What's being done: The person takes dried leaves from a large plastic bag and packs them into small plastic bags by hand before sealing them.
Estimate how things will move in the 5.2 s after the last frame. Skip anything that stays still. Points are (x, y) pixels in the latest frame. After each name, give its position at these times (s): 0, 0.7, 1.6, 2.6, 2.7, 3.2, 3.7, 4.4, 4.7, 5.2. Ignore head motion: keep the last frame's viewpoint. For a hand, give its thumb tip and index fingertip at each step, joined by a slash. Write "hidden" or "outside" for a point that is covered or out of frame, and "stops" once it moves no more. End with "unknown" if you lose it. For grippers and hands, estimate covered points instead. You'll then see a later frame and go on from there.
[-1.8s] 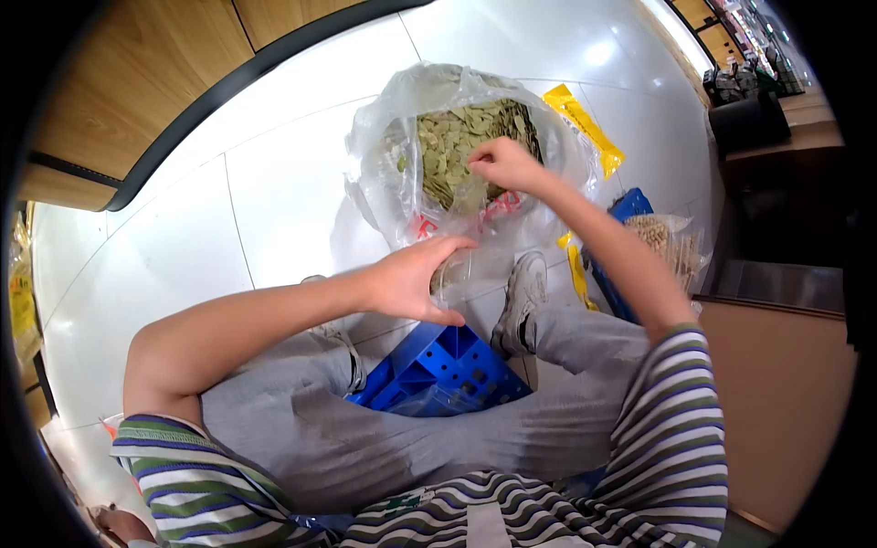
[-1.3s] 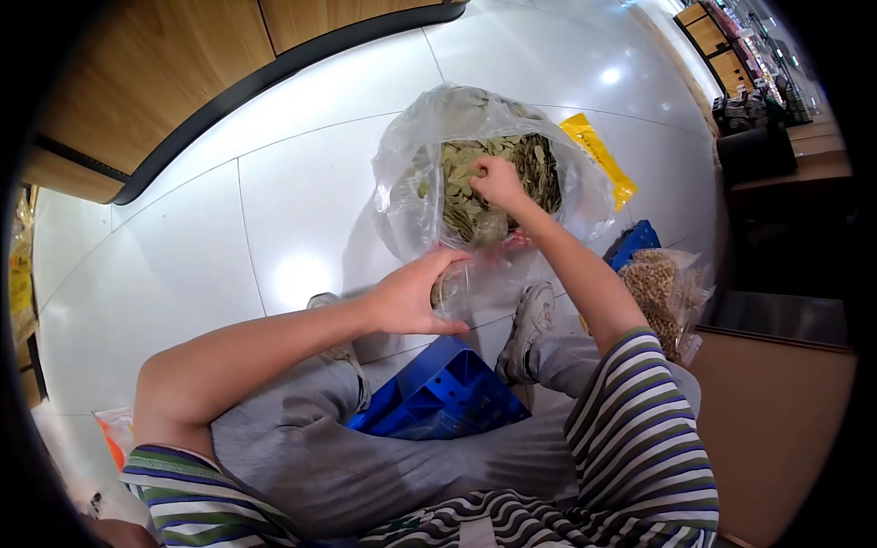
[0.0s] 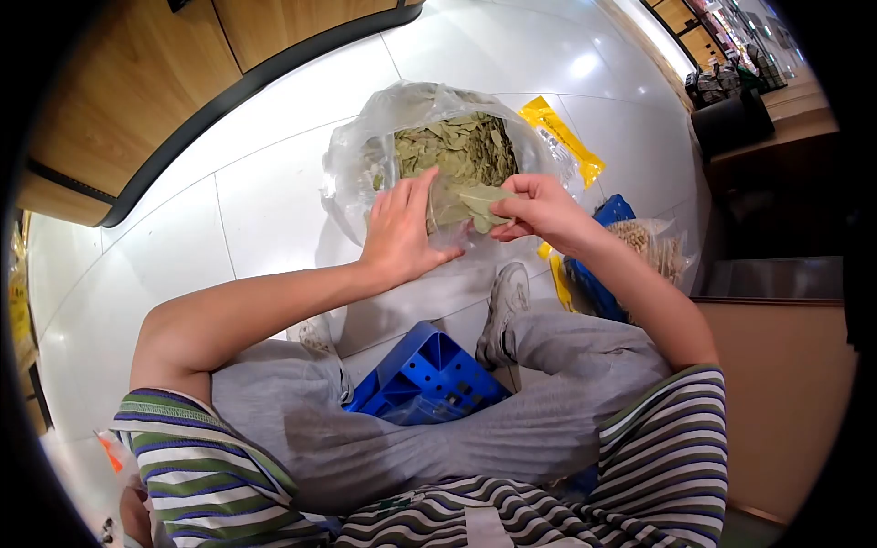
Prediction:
small clear plastic bag: (449, 212) (461, 223) (468, 232) (421, 216) (418, 233) (404, 229) (419, 267) stops
bunch of dried bay leaves: (482, 205) (469, 217) hidden hidden hidden hidden hidden hidden hidden hidden
left hand: (457, 250)/(435, 168) (462, 264)/(459, 176) (467, 256)/(473, 171) (427, 246)/(410, 167) (421, 266)/(411, 190) (413, 262)/(398, 188) (414, 302)/(428, 232) stops
right hand: (492, 203)/(499, 207) (465, 223)/(484, 230) (462, 222)/(466, 227) (479, 185)/(478, 191) (474, 187)/(472, 187) (422, 272)/(428, 267) (376, 190)/(376, 175) (428, 174)/(429, 172) (456, 192)/(457, 191) (464, 179)/(461, 172)

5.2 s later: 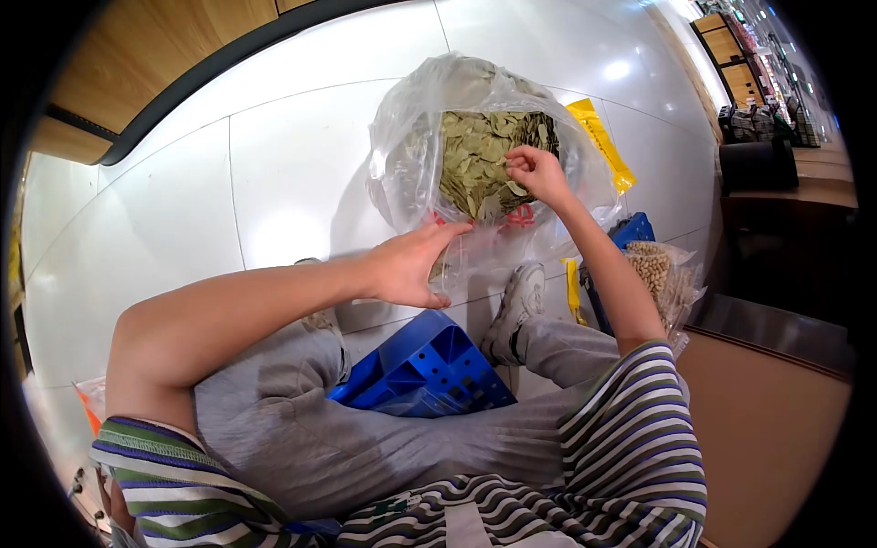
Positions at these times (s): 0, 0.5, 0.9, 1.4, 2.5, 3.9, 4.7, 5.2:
small clear plastic bag: (452, 263) (456, 260) (457, 257) (456, 260) (449, 258) (451, 261) (458, 239) (502, 231)
bunch of dried bay leaves: hidden hidden hidden hidden hidden hidden (521, 194) (546, 237)
left hand: (443, 300)/(468, 226) (440, 299)/(468, 226) (444, 298)/(469, 225) (443, 304)/(468, 225) (442, 302)/(464, 224) (443, 303)/(461, 225) (454, 287)/(459, 201) (491, 264)/(513, 171)
right hand: (509, 172)/(507, 163) (494, 210)/(492, 206) (513, 186)/(509, 175) (501, 195)/(499, 191) (502, 182)/(502, 177) (501, 200)/(499, 191) (522, 191)/(518, 186) (558, 250)/(552, 239)

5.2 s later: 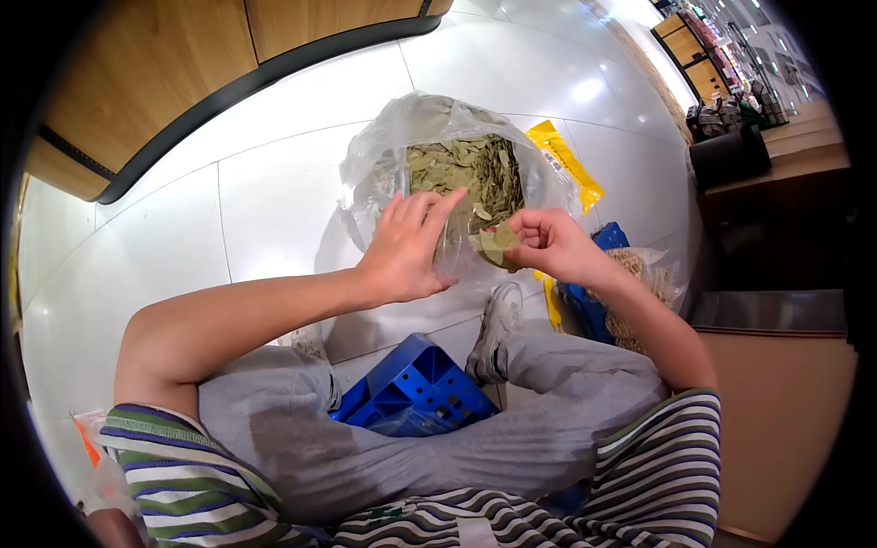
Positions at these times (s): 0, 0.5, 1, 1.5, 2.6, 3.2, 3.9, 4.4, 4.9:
small clear plastic bag: (456, 244) (478, 248) (486, 229) (483, 231) (496, 218) (485, 224) (457, 238) (462, 238) (468, 247)
left hand: (452, 276)/(459, 189) (470, 290)/(490, 195) (480, 262)/(493, 167) (483, 269)/(494, 167) (484, 262)/(507, 169) (479, 257)/(506, 168) (455, 269)/(464, 182) (464, 270)/(475, 181) (468, 285)/(481, 194)
right hand: (508, 254)/(502, 245) (502, 251)/(512, 234) (513, 242)/(501, 225) (501, 258)/(481, 236) (490, 256)/(470, 245) (492, 243)/(505, 273) (532, 187)/(512, 201) (478, 252)/(471, 243) (476, 281)/(470, 276)

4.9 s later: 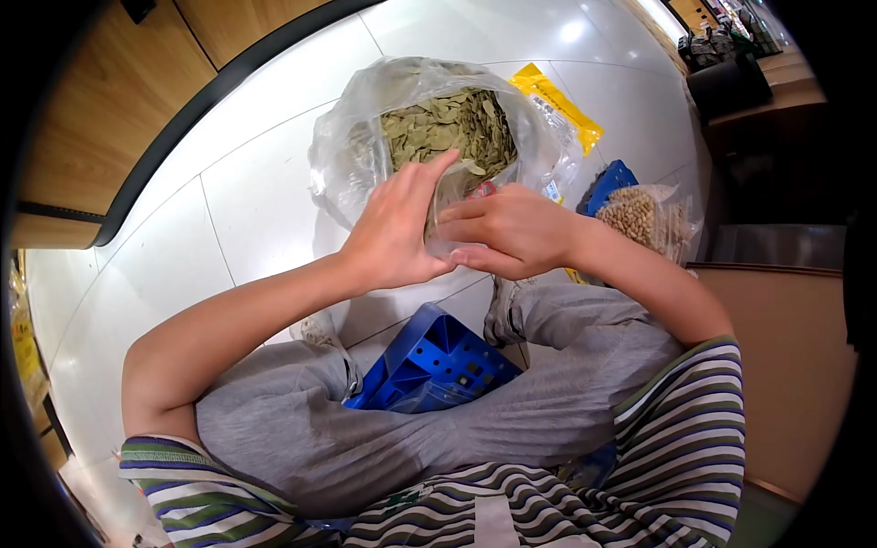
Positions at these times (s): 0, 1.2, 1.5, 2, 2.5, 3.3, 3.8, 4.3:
small clear plastic bag: (449, 212) (419, 252) (418, 251) (426, 226) (433, 235) (433, 232) (433, 230) (460, 221)
few dried bay leaves: hidden hidden hidden hidden hidden hidden (456, 165) (530, 133)
left hand: (457, 253)/(453, 152) (428, 285)/(430, 219) (427, 284)/(431, 217) (430, 265)/(428, 201) (435, 270)/(433, 209) (437, 268)/(432, 208) (435, 266)/(431, 204) (467, 274)/(472, 175)
right hand: (461, 249)/(456, 243) (463, 183)/(457, 171) (455, 188)/(457, 182) (470, 156)/(474, 151) (452, 158)/(458, 155) (452, 161)/(453, 156) (450, 169)/(456, 163) (524, 144)/(520, 130)

